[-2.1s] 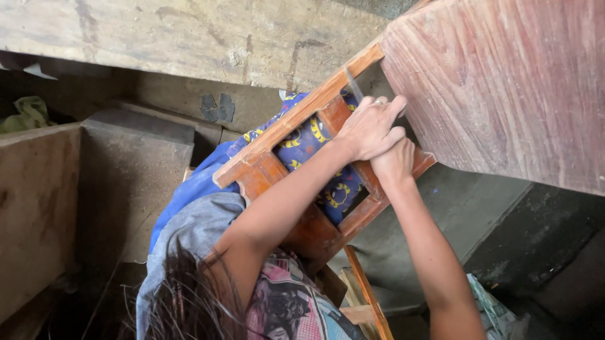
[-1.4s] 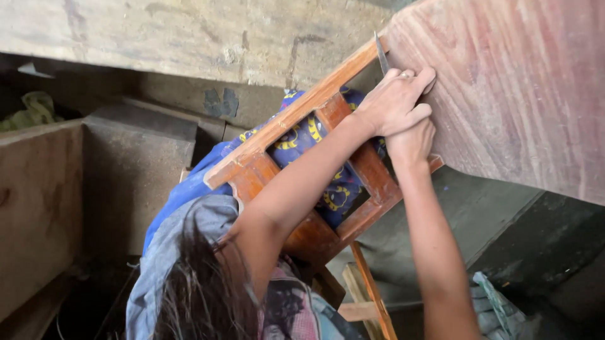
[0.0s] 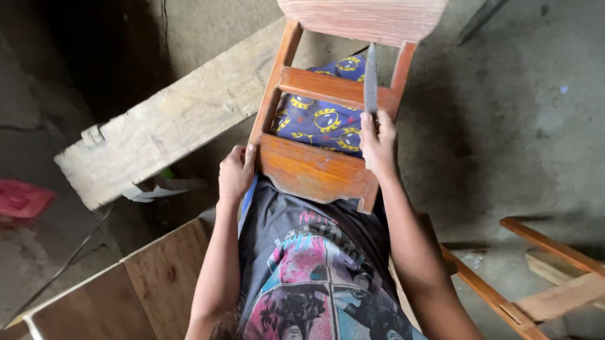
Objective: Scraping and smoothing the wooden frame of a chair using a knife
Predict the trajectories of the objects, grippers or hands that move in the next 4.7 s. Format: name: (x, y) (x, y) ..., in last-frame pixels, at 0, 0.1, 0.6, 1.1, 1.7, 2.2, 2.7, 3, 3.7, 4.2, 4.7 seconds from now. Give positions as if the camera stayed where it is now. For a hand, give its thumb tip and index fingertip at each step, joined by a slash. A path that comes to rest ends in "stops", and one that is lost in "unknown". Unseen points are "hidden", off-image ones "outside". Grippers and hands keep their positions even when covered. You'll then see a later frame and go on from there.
small wooden chair: (333, 90) (332, 89) (325, 85) (348, 90) (339, 78) stops
knife: (371, 99) (371, 99) (340, 92) (285, 97) (268, 135) (273, 125) (279, 120) (278, 134) (266, 129) (259, 140) (260, 150)
left hand: (253, 146)/(251, 153) (249, 143)/(250, 156) (253, 151)/(249, 159) (273, 162)/(269, 134) (270, 130)/(268, 119) (271, 124)/(276, 123) (276, 96)/(282, 118) (288, 109)/(285, 125) (267, 101)/(274, 124) (265, 112)/(267, 135) (264, 121)/(268, 145)
right hand: (368, 114)/(362, 120) (372, 112)/(363, 121) (342, 103)/(335, 110) (291, 102)/(293, 99) (288, 149)/(284, 144) (302, 142)/(301, 146) (316, 125)/(317, 130) (304, 139)/(310, 143) (297, 137)/(304, 141) (287, 147)/(287, 146) (285, 157)/(285, 154)

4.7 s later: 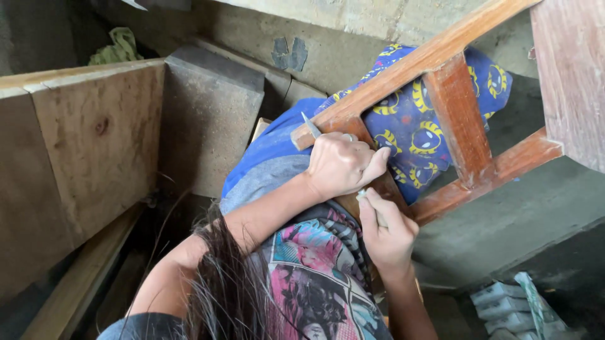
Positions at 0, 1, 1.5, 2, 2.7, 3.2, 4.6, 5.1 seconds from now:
knife: (340, 165) (359, 173) (369, 172) (376, 170) (369, 178) (349, 187) (347, 182) (353, 178)
left hand: (388, 154)/(357, 170) (410, 167)/(377, 180) (420, 167)/(388, 179) (430, 162)/(393, 173) (418, 169)/(384, 182) (397, 178)/(364, 192) (387, 164)/(359, 183) (400, 163)/(368, 180)
right hand: (361, 197)/(366, 195) (379, 206)/(384, 206) (389, 205)/(395, 203) (396, 200)/(400, 200) (386, 208)/(391, 208) (370, 217)/(375, 217) (367, 215)/(375, 208) (373, 206)/(377, 208)

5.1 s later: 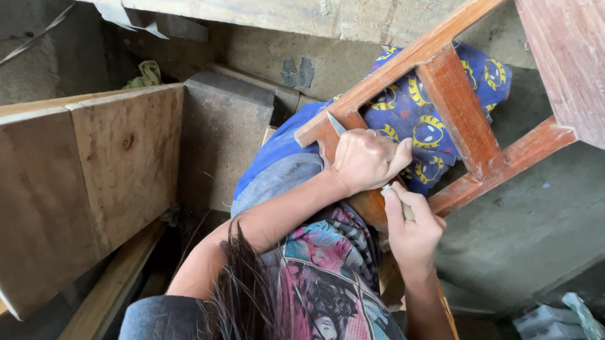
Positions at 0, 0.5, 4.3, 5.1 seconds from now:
knife: (365, 162) (370, 159) (402, 169) (402, 147)
left hand: (409, 142)/(380, 165) (416, 143)/(383, 160) outside (423, 170)/(401, 151)
right hand: (386, 190)/(390, 191) (390, 188)/(395, 189) (409, 201)/(415, 198) (414, 174)/(420, 166)

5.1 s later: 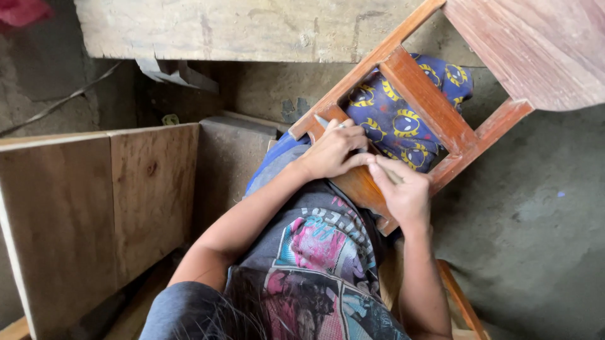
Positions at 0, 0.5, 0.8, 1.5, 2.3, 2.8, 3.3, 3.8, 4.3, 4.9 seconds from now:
knife: (357, 149) (356, 146) (355, 144) (350, 143) (344, 144) (317, 124) (331, 151) (325, 152) (331, 150) (324, 156)
left hand: (376, 163)/(360, 154) (373, 161)/(357, 155) (374, 158)/(359, 150) (371, 158)/(355, 150) (365, 156)/(352, 150) (325, 152)/(317, 145) (350, 167)/(335, 161) (346, 164)/(329, 158) (349, 164)/(334, 158) (343, 167)/(327, 163)
right hand: (369, 167)/(373, 160) (369, 164)/(372, 157) (369, 163)/(373, 155) (366, 161)/(369, 153) (361, 161)/(364, 156) (361, 133)/(362, 130) (352, 172)/(358, 172) (347, 169)/(352, 169) (353, 167)/(358, 167) (345, 173)/(350, 173)

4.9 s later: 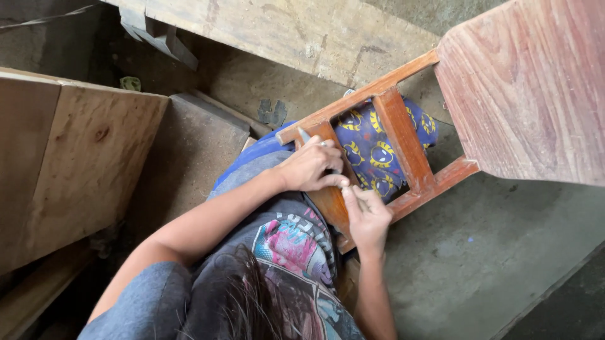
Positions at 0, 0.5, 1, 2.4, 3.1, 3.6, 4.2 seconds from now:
knife: (333, 170) (330, 172) (346, 163) stops
left hand: (349, 187)/(332, 177) (347, 190)/(329, 180) (360, 180)/(346, 170) (359, 179)/(342, 171) (360, 180)/(343, 171) (355, 182)/(338, 173) (359, 179)/(342, 171)
right hand: (347, 192)/(351, 194) (343, 192)/(349, 195) (358, 185)/(365, 184) stops

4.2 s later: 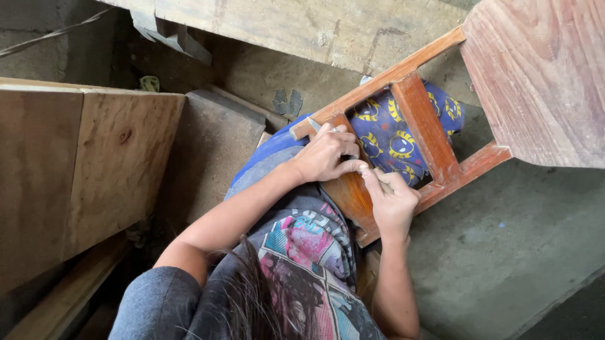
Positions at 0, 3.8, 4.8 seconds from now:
knife: (348, 156) (359, 171) (363, 170)
left hand: (367, 170)/(349, 162) (372, 179)/(361, 173) (374, 176)/(361, 172)
right hand: (364, 173)/(372, 177) (377, 188)/(380, 201) (394, 180)/(392, 196)

